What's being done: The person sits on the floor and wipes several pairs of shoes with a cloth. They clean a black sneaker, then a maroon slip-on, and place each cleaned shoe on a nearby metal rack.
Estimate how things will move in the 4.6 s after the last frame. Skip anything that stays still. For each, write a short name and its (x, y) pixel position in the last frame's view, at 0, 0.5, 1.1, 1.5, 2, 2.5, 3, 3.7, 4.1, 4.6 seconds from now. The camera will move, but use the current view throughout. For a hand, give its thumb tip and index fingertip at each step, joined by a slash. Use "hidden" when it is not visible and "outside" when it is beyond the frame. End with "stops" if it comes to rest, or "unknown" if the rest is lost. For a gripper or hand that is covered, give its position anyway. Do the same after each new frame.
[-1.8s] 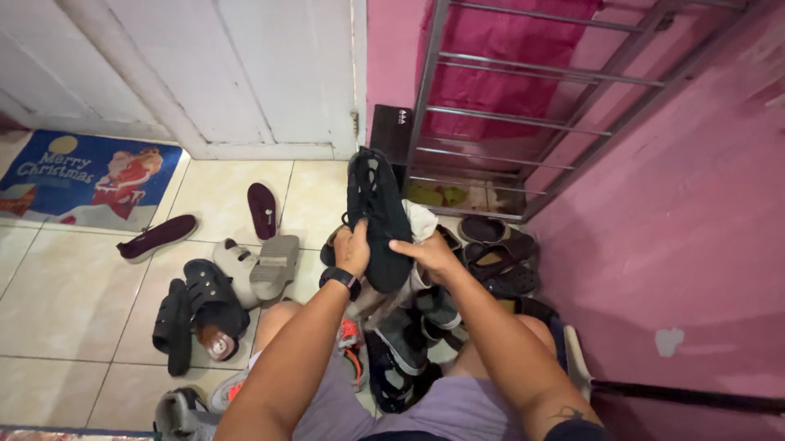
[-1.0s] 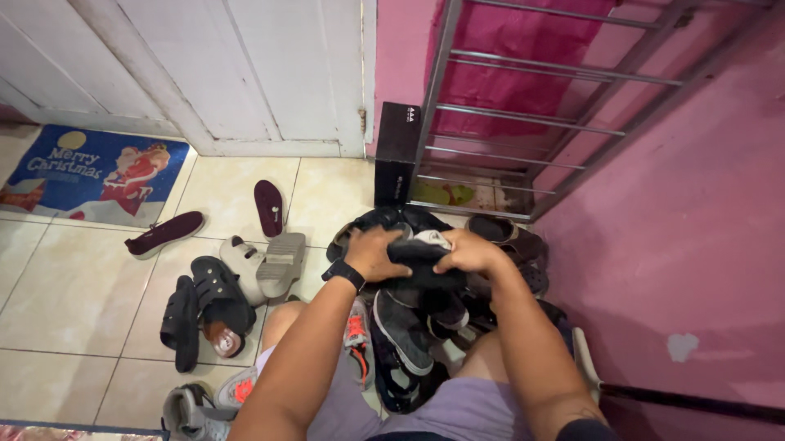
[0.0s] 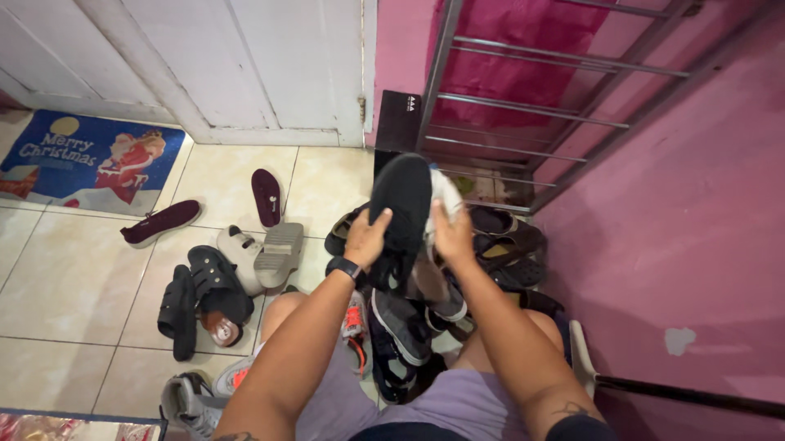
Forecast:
black lace-up sneaker: (397, 218) (389, 222) (392, 251) (405, 248) (404, 248) (403, 250) (407, 248) (331, 195) (357, 191) (403, 225)
off-white wiping cloth: (438, 220) (435, 212) (422, 211) (446, 217) (431, 227) (431, 226) (442, 227) (400, 283) (396, 256) (446, 222)
left hand: (387, 212)/(380, 208) (384, 212)/(370, 210) (398, 228)/(381, 232) (402, 234)/(386, 235) (399, 237)/(383, 239) (399, 239)/(384, 241) (400, 237)/(384, 238) (312, 197)/(327, 201) (347, 195)/(359, 199) (391, 236)/(373, 221)
right hand: (436, 203)/(436, 191) (430, 214)/(431, 186) (420, 222)/(414, 201) (458, 207)/(455, 180) (436, 210)/(433, 190) (437, 215)/(432, 193) (450, 203)/(449, 187) (396, 235)/(389, 244) (412, 221)/(410, 214) (429, 225)/(441, 198)

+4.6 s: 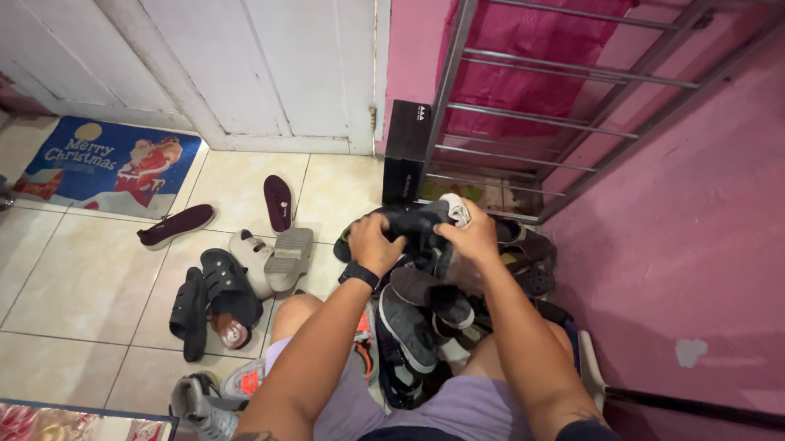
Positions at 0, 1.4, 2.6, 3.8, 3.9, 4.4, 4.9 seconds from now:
black lace-up sneaker: (413, 229) (406, 247) (416, 258) (390, 221) (402, 224) (358, 204) (346, 198)
off-white wiping cloth: (456, 227) (441, 215) (437, 243) (438, 227) (442, 215) (433, 249) (412, 253)
left hand: (401, 240)/(384, 225) (400, 221)/(394, 221) (406, 272)/(408, 234) (382, 212)/(384, 214) (394, 216)/(393, 214) (344, 198)/(349, 196) (332, 193)/(336, 190)
right hand: (439, 230)/(452, 203) (430, 219)/(430, 215) (430, 261)/(426, 231) (441, 211)/(440, 205) (434, 216)/(434, 211) (426, 223)/(423, 219) (411, 239)/(409, 238)

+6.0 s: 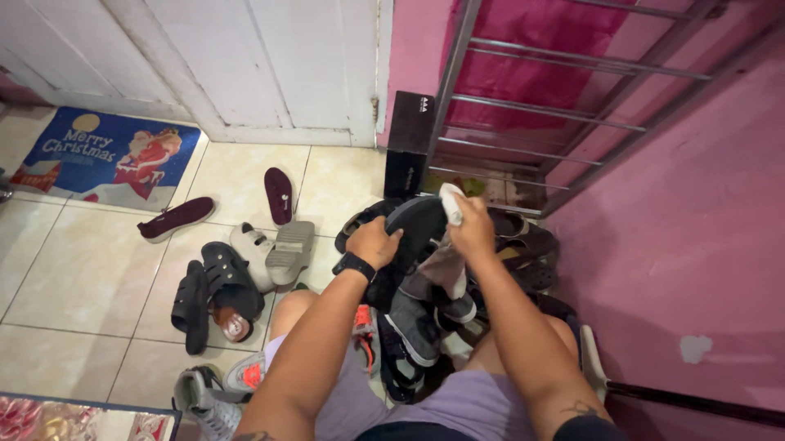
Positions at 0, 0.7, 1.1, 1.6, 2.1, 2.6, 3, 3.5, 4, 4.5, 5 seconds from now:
black lace-up sneaker: (408, 243) (404, 232) (336, 190) (378, 180) (415, 222) (416, 243) (355, 197) (426, 248) (349, 196) (429, 254) (394, 252)
off-white wiping cloth: (448, 233) (445, 226) (403, 266) (411, 249) (464, 242) (464, 190) (400, 240) (478, 183) (381, 280) (461, 194) (417, 236)
left hand: (400, 232)/(385, 232) (399, 218)/(388, 216) (317, 186)/(326, 185) (371, 194)/(375, 191) (407, 219)/(381, 208) (418, 226)/(412, 228) (335, 181)/(349, 194) (423, 227)/(419, 231) (328, 181)/(350, 196) (431, 241)/(423, 235) (396, 243)/(394, 238)
right hand: (451, 213)/(452, 193) (447, 206)/(442, 203) (406, 235)/(402, 238) (424, 223)/(436, 200) (449, 225)/(455, 199) (459, 195)/(471, 175) (403, 248)/(401, 220) (474, 193)/(484, 170) (394, 253)/(394, 237) (470, 196)/(465, 183) (421, 249)/(407, 235)

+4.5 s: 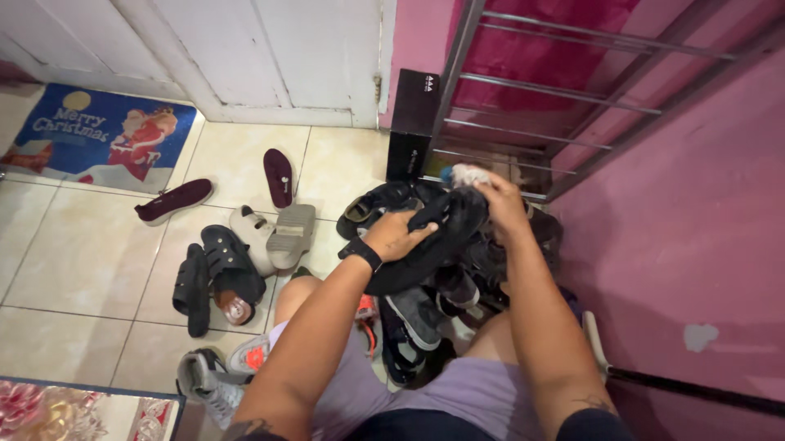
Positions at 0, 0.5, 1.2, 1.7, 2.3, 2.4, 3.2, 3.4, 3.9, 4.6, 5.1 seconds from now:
black lace-up sneaker: (434, 240) (398, 238) (404, 192) (424, 231) (400, 215) (401, 214) (407, 211) (411, 210) (400, 213) (392, 207) (414, 252)
off-white wiping cloth: (467, 179) (422, 222) (430, 246) (430, 258) (416, 276) (416, 277) (441, 242) (431, 237) (412, 259) (416, 257) (438, 202)
left hand: (436, 227)/(428, 221) (400, 228)/(398, 224) (390, 205)/(363, 153) (411, 230)/(423, 214) (431, 241)/(443, 230) (432, 242)/(444, 231) (428, 227)/(441, 210) (409, 216)/(425, 190) (402, 198)/(396, 191) (373, 178)/(367, 171) (388, 186)/(392, 187)
right hand: (477, 181)/(472, 167) (426, 235)/(412, 221) (433, 227)/(436, 198) (442, 224)/(432, 201) (442, 224)/(428, 209) (445, 223)/(430, 209) (459, 220)/(457, 202) (445, 230)/(447, 205) (416, 240)/(410, 208) (420, 248)/(410, 232) (434, 209)/(427, 195)

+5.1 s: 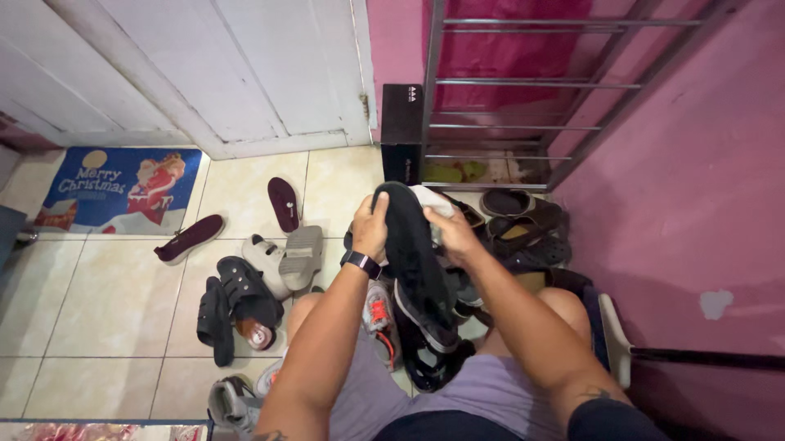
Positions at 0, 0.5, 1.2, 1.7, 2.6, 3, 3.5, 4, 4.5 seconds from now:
black lace-up sneaker: (415, 255) (398, 226) (407, 247) (400, 168) outside outside outside outside hidden
off-white wiping cloth: (432, 203) (417, 207) (387, 245) (354, 182) (393, 50) (402, 60) (402, 80) (372, 117) (307, 135)
left hand: (381, 193)/(385, 195) (343, 178)/(361, 179) (361, 188)/(372, 190) (327, 115)/(343, 112) (397, 31)/(387, 5) outside (401, 62)/(395, 40) (368, 101)/(360, 83) (296, 145)/(286, 128)
right hand: (428, 210)/(421, 198) (418, 198)/(406, 203) (409, 209)/(411, 193) (427, 241)/(464, 172) outside outside outside outside (356, 157)/(327, 172)

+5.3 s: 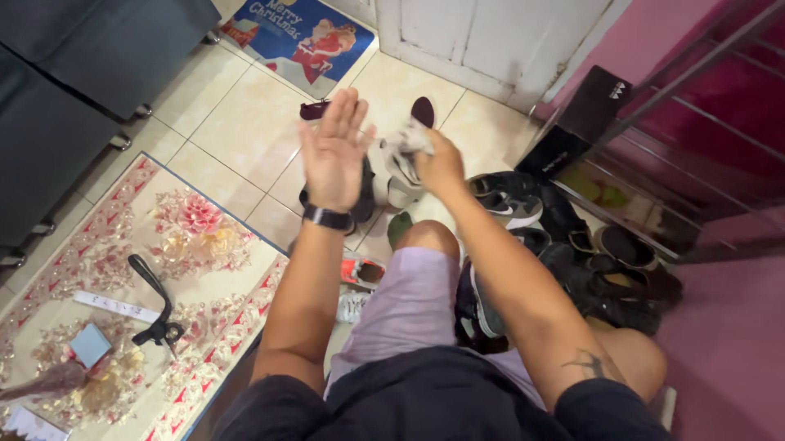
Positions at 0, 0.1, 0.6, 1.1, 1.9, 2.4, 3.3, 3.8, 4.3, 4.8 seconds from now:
off-white wiping cloth: (406, 149) (431, 158) (449, 150) (469, 174) (504, 196) (524, 187) (598, 295) (563, 296) (624, 250) (573, 259)
maroon slip-on shoe: (423, 114) (423, 114) (423, 114) (423, 114) (423, 114) (423, 114) (607, 221) (537, 194) (536, 213) (526, 190)
left hand: (306, 123)/(338, 94) (290, 114)/(321, 85) (356, 174)/(345, 158) (395, 154)/(390, 144) (425, 132)/(415, 113) (427, 110)/(421, 89) (566, 237)/(558, 223) (581, 233)/(577, 215) (575, 238)/(570, 232) (578, 222)/(561, 186)
right hand: (419, 149)/(421, 127) (443, 146)/(449, 127) (460, 139)/(466, 129) (473, 163)/(479, 158) (514, 183)/(511, 183) (535, 175)/(529, 178) (619, 300)/(623, 274) (581, 312)/(572, 289) (663, 253)/(667, 235) (570, 276)/(584, 256)

